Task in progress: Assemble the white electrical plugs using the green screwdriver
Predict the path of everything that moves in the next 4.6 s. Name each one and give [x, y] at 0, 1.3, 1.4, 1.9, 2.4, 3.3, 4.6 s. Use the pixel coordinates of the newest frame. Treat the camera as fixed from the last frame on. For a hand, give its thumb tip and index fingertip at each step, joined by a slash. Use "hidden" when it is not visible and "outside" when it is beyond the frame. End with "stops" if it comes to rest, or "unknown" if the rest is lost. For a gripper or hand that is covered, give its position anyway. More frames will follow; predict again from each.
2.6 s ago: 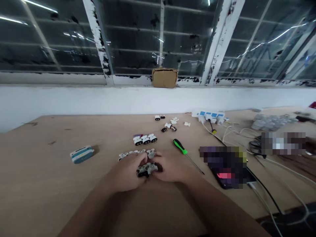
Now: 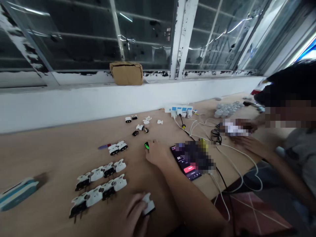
green and black screwdriver: [148, 147] [148, 181] [145, 184] [131, 202] [128, 197] [135, 191] [115, 197]
white plug with black base: [148, 204] [144, 201] [143, 201] [143, 201] [143, 202] [144, 201] [135, 201]
left hand: [146, 213]/[150, 204] [142, 212]/[150, 204] [141, 211]/[149, 204] [143, 209]/[149, 206] [142, 212]/[151, 203] [137, 215]/[150, 203] [131, 217]/[142, 203]
right hand: [147, 150]/[148, 146] [150, 187]/[150, 168] [149, 188]/[146, 171] [137, 193]/[137, 202] [135, 195]/[127, 180] [147, 192]/[135, 180] [127, 198]/[115, 183]

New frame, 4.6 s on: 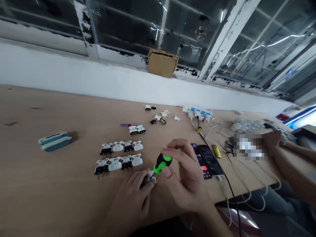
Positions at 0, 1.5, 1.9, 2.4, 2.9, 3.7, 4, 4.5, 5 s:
green and black screwdriver: [162, 163] [166, 163] [168, 164] [168, 164] [166, 162] [165, 159] [178, 149] [171, 140] [174, 146]
left hand: [145, 189]/[156, 181] [148, 189]/[156, 182] [149, 189]/[157, 181] [149, 190]/[157, 183] [149, 191]/[157, 183] [149, 191]/[157, 182] [148, 189]/[157, 182] [148, 189]/[156, 180] [144, 187]/[150, 178]
right hand: [165, 168]/[162, 152] [169, 167]/[169, 151] [165, 170]/[169, 153] [169, 167]/[172, 153] [173, 167]/[172, 153] [165, 167]/[169, 149] [182, 153]/[189, 140] [170, 140]/[169, 134] [150, 183]/[151, 178]

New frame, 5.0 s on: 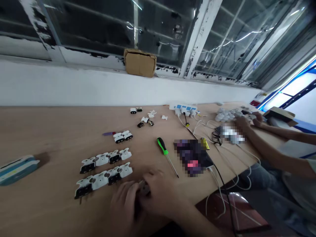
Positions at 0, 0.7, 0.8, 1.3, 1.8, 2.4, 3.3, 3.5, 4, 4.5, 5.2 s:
white plug with black base: [143, 188] [141, 192] [142, 189] [142, 193] [143, 191] [142, 193] [145, 200] [148, 202] [142, 202] [143, 199] [151, 188]
white plug cover: hidden hidden hidden [158, 161] [156, 170] [153, 180] [150, 186] [153, 185] [152, 189] [153, 184] [156, 184]
left hand: [136, 199]/[141, 188] [138, 202]/[139, 184] [138, 201]/[138, 184] [137, 202]/[138, 186] [138, 200]/[138, 186] [136, 203]/[141, 186] [137, 207]/[147, 192] [139, 207]/[151, 194] [134, 211]/[143, 199] [140, 208]/[147, 199] [142, 201]/[151, 191]
right hand: [142, 193]/[143, 187] [142, 195]/[141, 189] [143, 191]/[143, 187] [160, 156]/[156, 159] [154, 169]/[155, 175] [159, 172]/[152, 168] [150, 186]/[143, 184] [152, 187]/[145, 191] [149, 190]/[147, 195] [156, 189]/[148, 188] [162, 188]/[152, 189]

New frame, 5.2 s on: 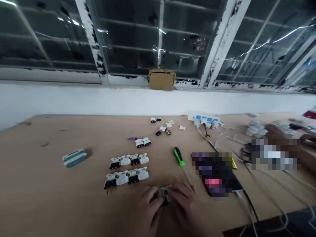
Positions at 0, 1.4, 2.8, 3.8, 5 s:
green and black screwdriver: [180, 158] [180, 158] [176, 153] [174, 177] [164, 190]
white plug with black base: [163, 195] [149, 156] stops
white plug with black base: [140, 143] [140, 143] [140, 148] [159, 201] [159, 201]
white plug cover: [169, 192] hidden [157, 153] stops
left hand: [155, 206]/[164, 199] [120, 215]/[126, 219] [137, 156]/[138, 150] [152, 209]/[160, 212] [153, 213]/[160, 209]
right hand: [175, 199]/[165, 197] [150, 166]/[151, 153] [177, 155]/[176, 148] [176, 185]/[182, 168] [166, 191]/[168, 200]

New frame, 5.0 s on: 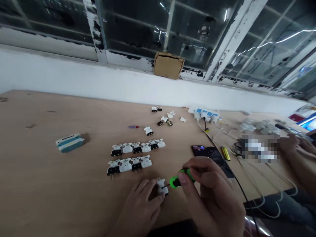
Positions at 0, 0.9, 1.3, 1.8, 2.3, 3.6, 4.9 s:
green and black screwdriver: [180, 179] [178, 171] [180, 175] [179, 171] [179, 175] [187, 178] [182, 174]
left hand: [157, 197]/[164, 194] [158, 196]/[163, 196] [158, 196]/[163, 195] [160, 195]/[164, 196] [159, 196]/[165, 196] [156, 198]/[169, 191] [160, 197]/[170, 192]
right hand: [182, 179]/[189, 189] [184, 175]/[184, 164] [186, 177]/[185, 163] [189, 174]/[183, 158] [189, 177]/[184, 163] [184, 184]/[189, 166] [188, 182]/[188, 171]

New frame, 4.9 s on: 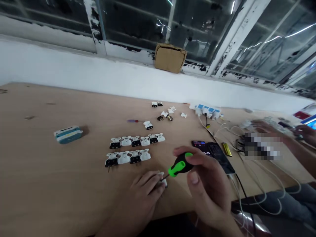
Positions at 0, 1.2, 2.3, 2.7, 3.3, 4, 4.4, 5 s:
green and black screwdriver: [180, 165] [182, 161] [192, 154] [191, 153] [187, 148] [190, 152] stops
white plug with black base: [162, 180] [162, 180] [159, 182] [159, 182] [159, 182] [159, 180] [158, 184] [132, 192]
white plug cover: hidden hidden hidden hidden hidden [161, 178] [160, 181] [165, 171]
left hand: [158, 190]/[168, 185] [159, 190]/[167, 184] [155, 189]/[159, 188] [156, 188]/[159, 184] [149, 178]/[149, 178] [150, 196]/[156, 183] [150, 194]/[156, 186] [128, 202]/[138, 194]
right hand: [186, 174]/[186, 162] [187, 167]/[188, 149] [199, 148]/[206, 141] [196, 148]/[202, 140] [181, 144]/[181, 139] [161, 186]/[157, 182] [162, 187]/[158, 184] [167, 176]/[162, 168]

